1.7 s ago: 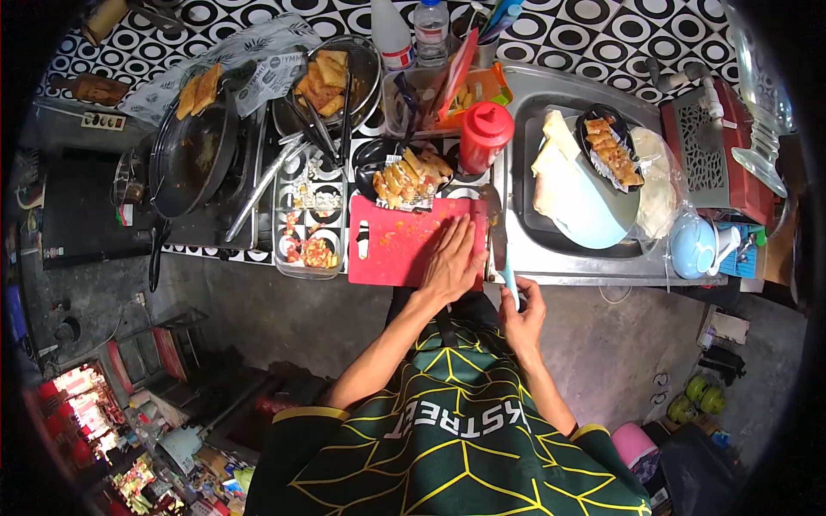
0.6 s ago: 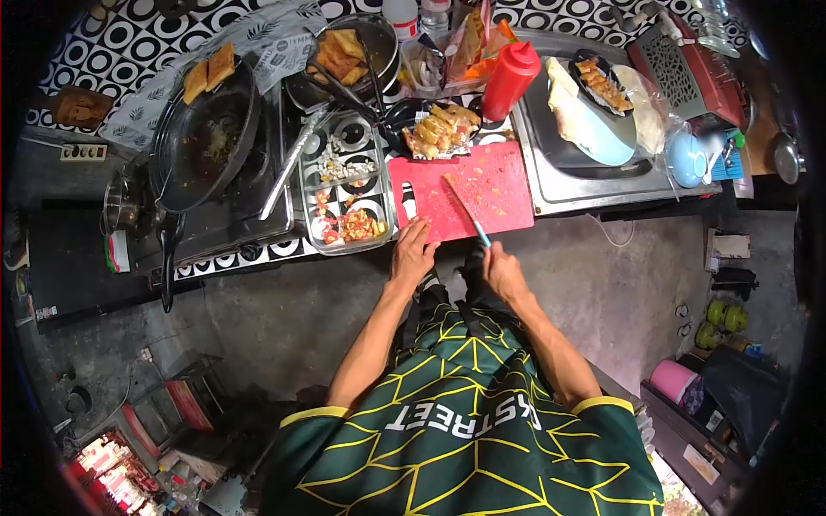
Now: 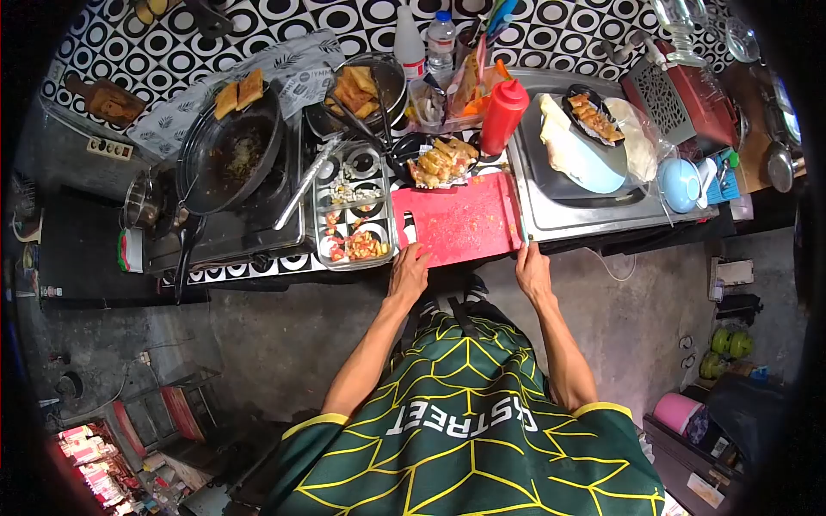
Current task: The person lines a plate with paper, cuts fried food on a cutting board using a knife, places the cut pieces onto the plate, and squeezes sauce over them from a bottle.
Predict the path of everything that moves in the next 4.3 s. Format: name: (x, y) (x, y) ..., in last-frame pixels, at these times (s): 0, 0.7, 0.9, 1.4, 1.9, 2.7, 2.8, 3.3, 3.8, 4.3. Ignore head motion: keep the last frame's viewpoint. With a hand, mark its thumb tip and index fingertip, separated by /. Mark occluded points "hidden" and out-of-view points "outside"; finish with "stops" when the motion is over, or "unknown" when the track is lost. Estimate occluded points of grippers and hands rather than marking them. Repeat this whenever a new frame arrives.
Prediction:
knife with light blue handle: (519, 215) (522, 220) (519, 216) (522, 213) (522, 219) (541, 226) (532, 231) (529, 204) (519, 199) (519, 199)
left hand: (425, 271)/(428, 253) (422, 275)/(430, 260) (422, 276)/(430, 261) (419, 275)/(428, 258) (427, 276)/(432, 256) (509, 217)/(501, 216) (494, 212)/(508, 221) (475, 236)/(480, 234) (485, 220)/(509, 218) (590, 268)/(582, 228)
right hand: (523, 244)/(526, 248) (530, 252)/(534, 260) (523, 244)/(526, 250) (528, 241)/(530, 245) (530, 248)/(532, 253) (541, 262)/(533, 262) (536, 268)/(532, 261) (534, 235)/(540, 216) (522, 247)/(522, 215) (590, 229)/(551, 226)

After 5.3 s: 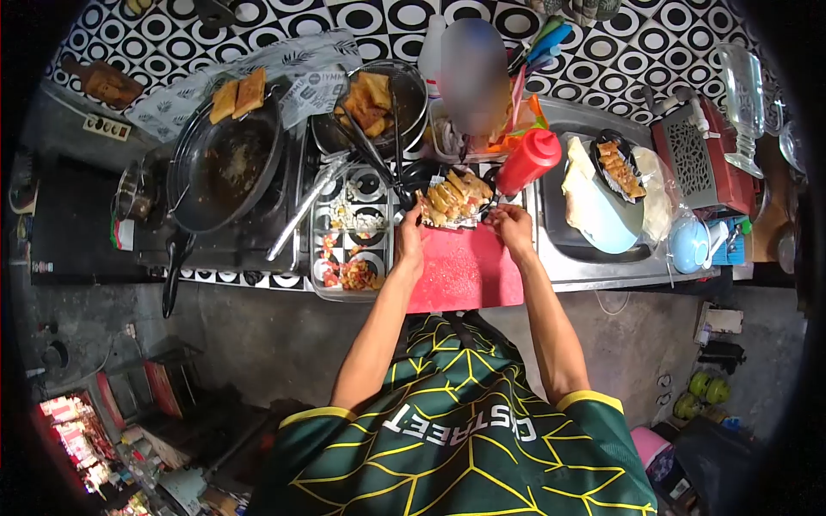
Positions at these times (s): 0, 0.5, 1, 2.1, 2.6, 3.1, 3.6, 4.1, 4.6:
black paper-lined plate of cut fried food: (448, 195) (449, 198) (455, 221) stops
red squeeze bottle: (528, 161) (528, 161) (528, 161) (528, 161) (528, 161) (528, 161) (518, 213) (489, 174) (471, 155)
left hand: (417, 205)/(413, 206) (407, 208)/(407, 206) (420, 240)/(416, 234) (406, 241)/(406, 233) (424, 235)/(424, 226) (432, 248)/(426, 232) (420, 271)/(413, 256) (422, 265)/(415, 252) (418, 258)/(412, 245)
right hand: (498, 208)/(492, 207) (485, 207)/(488, 213) (497, 233)/(501, 236) (422, 251)/(425, 226) (434, 240)/(439, 230) (546, 165)/(510, 168) (545, 192)/(518, 181) (467, 202)/(495, 161) (447, 175)/(466, 150)

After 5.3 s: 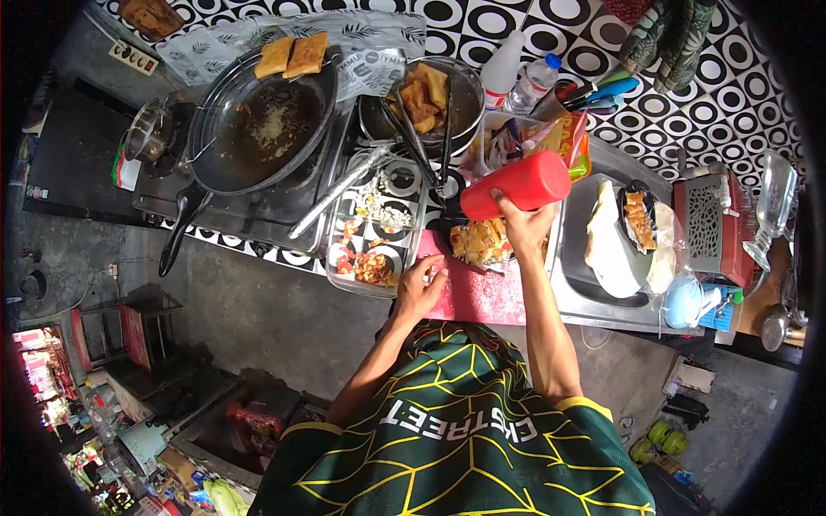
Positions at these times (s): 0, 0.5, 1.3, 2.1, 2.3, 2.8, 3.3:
red squeeze bottle: (516, 186) (512, 186) (521, 195) (538, 219) (552, 221) (570, 216) (561, 194)
right hand: (497, 194)/(524, 178) (493, 194)/(514, 183) (503, 195)/(527, 183) (544, 209)/(555, 210) (574, 214)/(561, 210) (577, 207)/(548, 202) (571, 194)/(533, 194)

